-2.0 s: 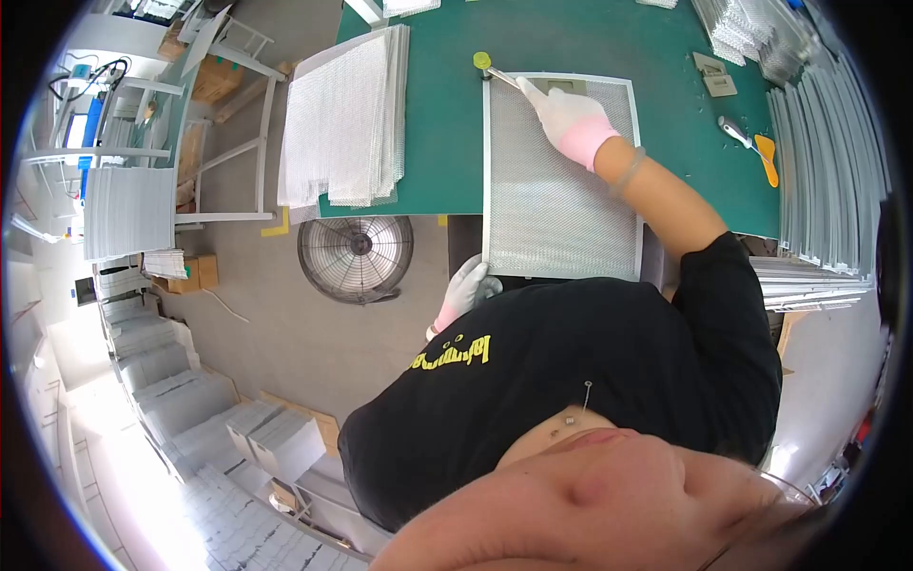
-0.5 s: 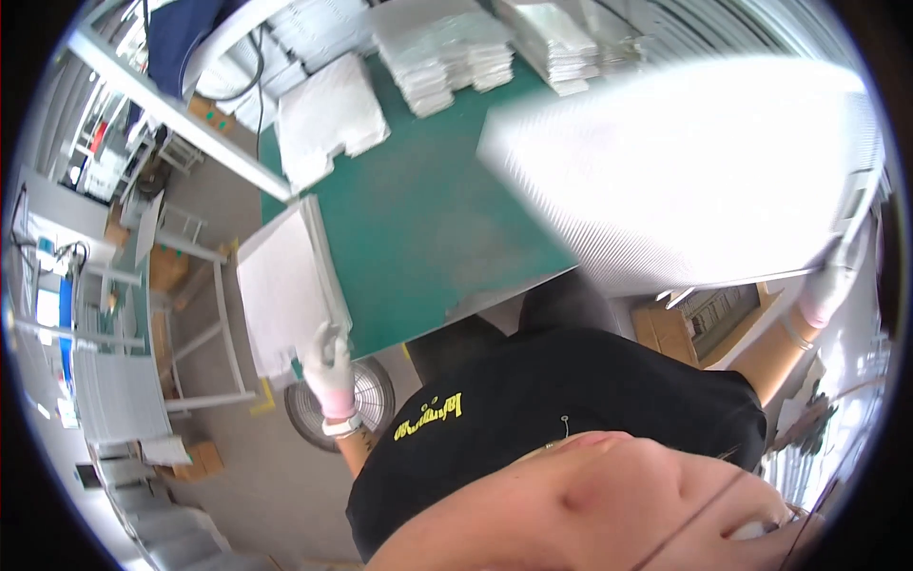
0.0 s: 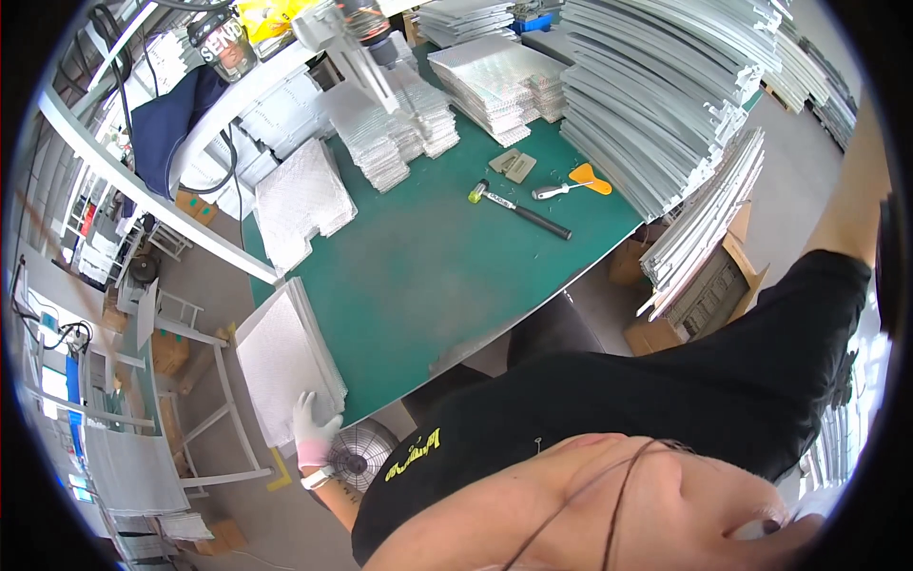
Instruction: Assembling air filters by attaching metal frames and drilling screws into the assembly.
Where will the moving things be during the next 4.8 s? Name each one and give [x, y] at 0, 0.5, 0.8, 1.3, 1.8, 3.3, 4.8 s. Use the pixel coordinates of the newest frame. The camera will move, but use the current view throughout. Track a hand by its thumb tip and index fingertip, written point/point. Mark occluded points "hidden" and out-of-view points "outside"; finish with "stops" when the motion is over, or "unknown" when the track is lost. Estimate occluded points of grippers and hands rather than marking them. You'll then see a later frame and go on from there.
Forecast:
fine gray mesh sheet: [285, 360] [225, 307] [428, 285] [425, 286] [425, 286] hidden hidden
notched silver mesh sheet: hidden hidden [279, 361] [279, 361] [290, 368] [402, 296] [399, 290]
notched silver mesh sheet: hidden hidden hidden hidden hidden [478, 245] [428, 288]
left hand: [334, 418]/[310, 394] [306, 392]/[290, 374] [508, 336]/[493, 306] [338, 316]/[314, 309] [276, 410]/[261, 427] [435, 348]/[378, 330] [425, 356]/[409, 332]

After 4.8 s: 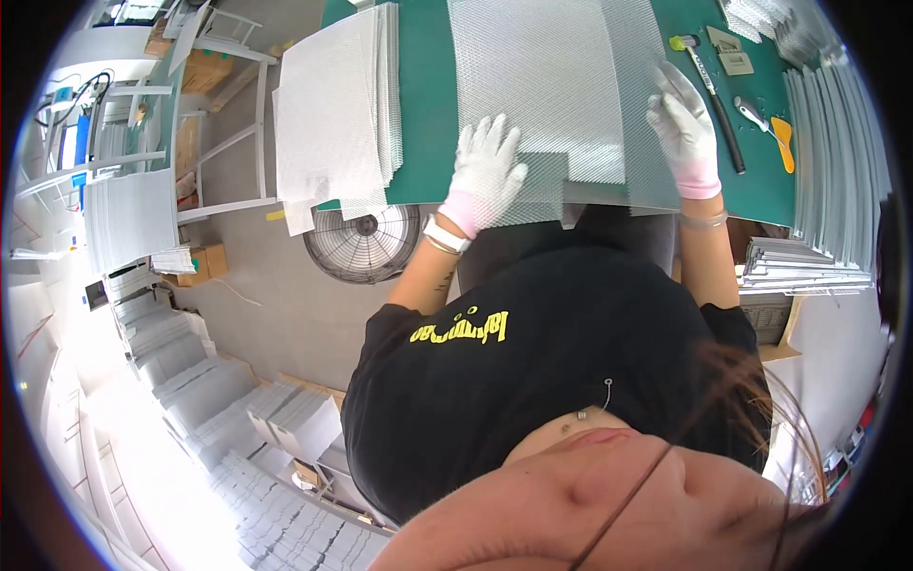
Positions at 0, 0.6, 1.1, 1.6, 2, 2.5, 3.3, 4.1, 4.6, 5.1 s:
notched silver mesh sheet: [571, 100] [557, 100] [557, 91] [553, 91] [552, 85] [562, 78] [562, 78] hidden hidden hidden
notched silver mesh sheet: hidden hidden hidden hidden hidden hidden outside [557, 75] stops
left hand: [517, 169]/[514, 131] [500, 133]/[455, 94] [514, 135]/[486, 91] [514, 135]/[485, 94] [513, 133]/[487, 91] [516, 124]/[498, 77] [521, 138]/[504, 96] [507, 138]/[469, 105] stops
right hand: [667, 97]/[660, 67] [648, 93]/[646, 62] [613, 108]/[626, 62] [611, 109]/[624, 65] [613, 109]/[626, 69] outside unknown

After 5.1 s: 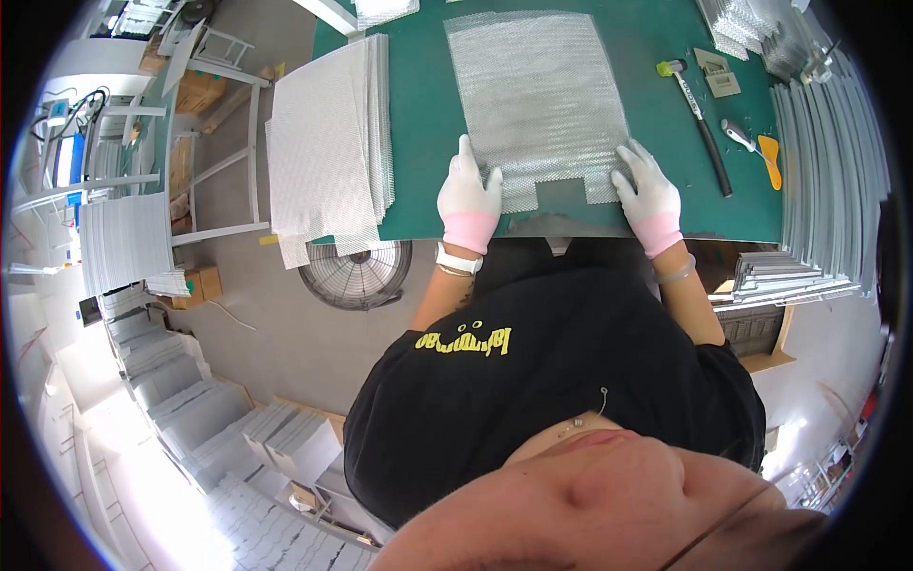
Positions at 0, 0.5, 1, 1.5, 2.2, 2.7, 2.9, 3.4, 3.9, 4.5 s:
notched silver mesh sheet: hidden outside outside [490, 91] [542, 111] stops
coarse silver mesh panel: hidden hidden hidden hidden hidden hidden hidden [777, 29] [782, 38] [557, 73]
left hand: [499, 170]/[461, 137] [503, 166]/[486, 130] [447, 179]/[431, 147] [439, 162]/[409, 125] [505, 155]/[472, 119] [504, 154]/[471, 118] [497, 157]/[488, 119] [485, 169]/[449, 128] [578, 179]/[584, 153] [495, 153]/[464, 114]
right hand: [617, 172]/[623, 148] outside outside [612, 175]/[605, 112] [615, 165]/[628, 128] [615, 166]/[623, 132] [668, 91]/[676, 77] [773, 2]/[785, 13] [758, 46]/[806, 58] [659, 158]/[698, 103]

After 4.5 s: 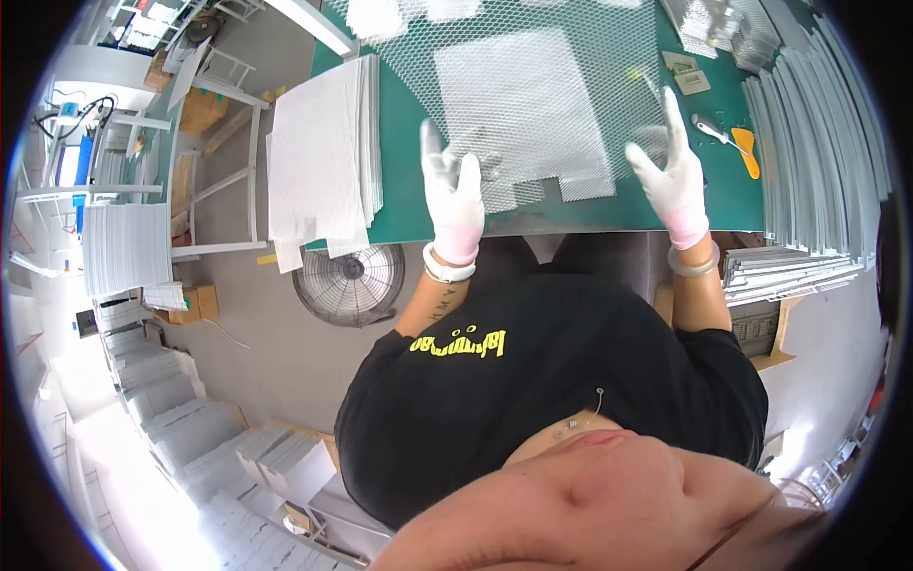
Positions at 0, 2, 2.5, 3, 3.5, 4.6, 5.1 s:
coarse silver mesh panel: [528, 79] [534, 153] [536, 154] [538, 161] [532, 167] stops
gray plastic latch: [692, 83] [704, 68] [552, 260] [554, 252] [545, 249] [543, 259] [546, 248]
left hand: [473, 154]/[445, 121] [536, 305]/[547, 285] [515, 234]/[529, 236] [518, 241]/[532, 242] [542, 249]/[550, 258] [537, 254]/[546, 258] [541, 265]/[556, 261]
right hand: [628, 150]/[661, 95] [705, 69]/[703, 55] [553, 266]/[549, 262] [561, 246]/[552, 250] [572, 240]/[566, 254] [576, 236]/[570, 243] [564, 249]/[558, 241]

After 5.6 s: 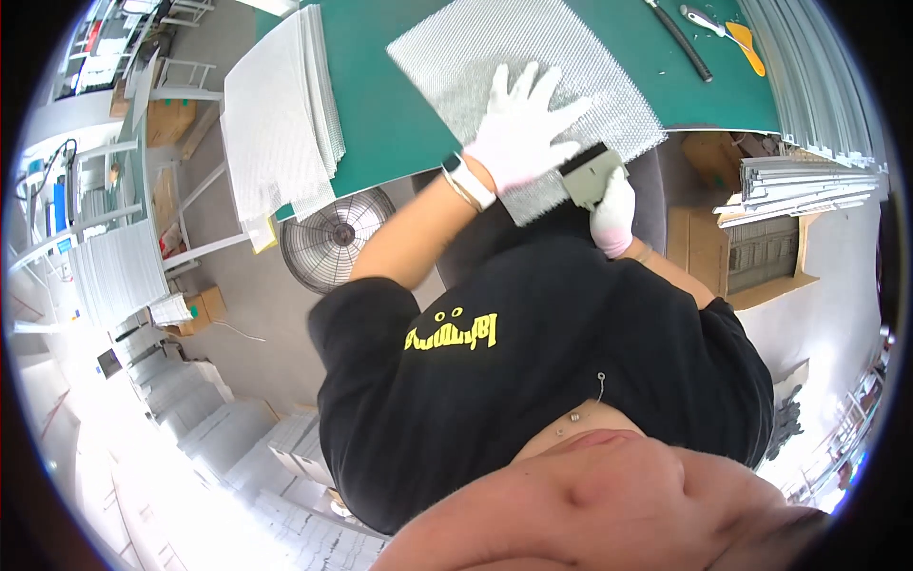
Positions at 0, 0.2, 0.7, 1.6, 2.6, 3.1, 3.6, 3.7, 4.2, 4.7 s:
coarse silver mesh panel: [525, 93] [525, 102] [522, 95] [528, 98] [513, 25] [513, 25] [513, 25] [513, 25] [490, 15] [476, 2]
gray plastic latch: [593, 177] [597, 170] [588, 163] [594, 172] [522, 86] [522, 86] [522, 86] [522, 86] [491, 74] [486, 59]
bendable aluminum frame strip: hidden hidden hidden hidden [563, 164] [615, 284] [619, 202] [617, 198] [619, 209] [617, 209]
left hand: [573, 146]/[585, 98] [581, 152]/[592, 107] [565, 147]/[581, 108] [566, 157]/[581, 122] [389, 152]/[409, 143] [295, 149]/[370, 142] [442, 114]/[417, 100] [512, 157]/[493, 125] [561, 56]/[582, 52] [568, 40]/[583, 41]
right hand: [612, 162]/[588, 157] [605, 153]/[590, 154] [580, 144]/[570, 146] [577, 162]/[564, 171] [689, 178]/[658, 174] unknown

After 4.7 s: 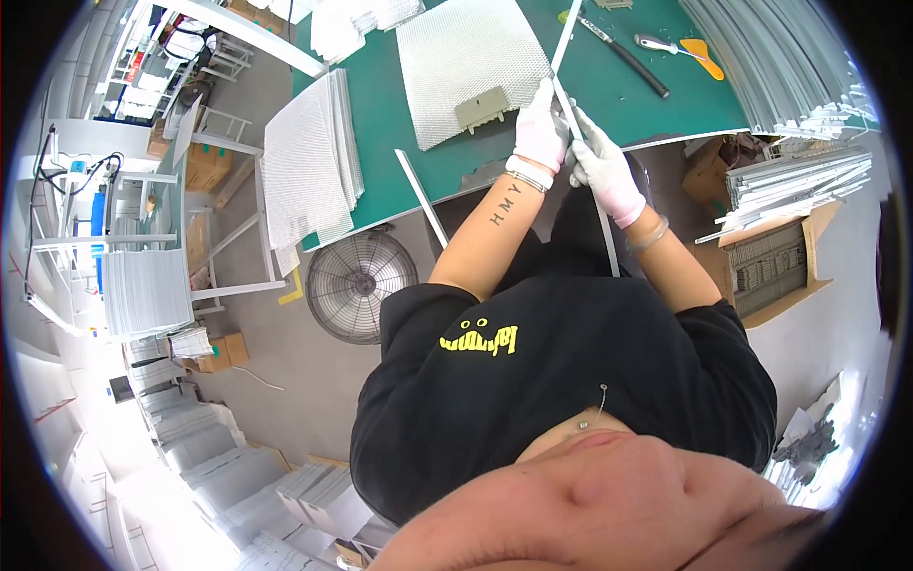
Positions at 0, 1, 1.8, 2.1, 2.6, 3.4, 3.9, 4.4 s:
coarse silver mesh panel: [471, 61] [480, 52] outside outside outside [463, 62] [429, 55] [504, 176]
gray plastic latch: [482, 108] [508, 106] [399, 41] [423, 32] [455, 79] [479, 125] [472, 120] [465, 116]
bendable aluminum frame strip: [605, 228] [625, 204] [479, 156] [477, 128] [476, 128] [483, 131] [448, 77] [472, 112]
left hand: [548, 87]/[562, 87] [434, 138]/[414, 112] [293, 106]/[295, 112] [333, 79]/[325, 92] [367, 95]/[357, 73] [408, 126]/[399, 114] [350, 139]/[348, 121] [447, 197]/[464, 162]
right hand: [576, 139]/[573, 108] [579, 87]/[570, 78] outside/[554, 0] outside/[550, 3] [545, 16]/outside [555, 61]/[548, 44] outside [734, 156]/[682, 161]

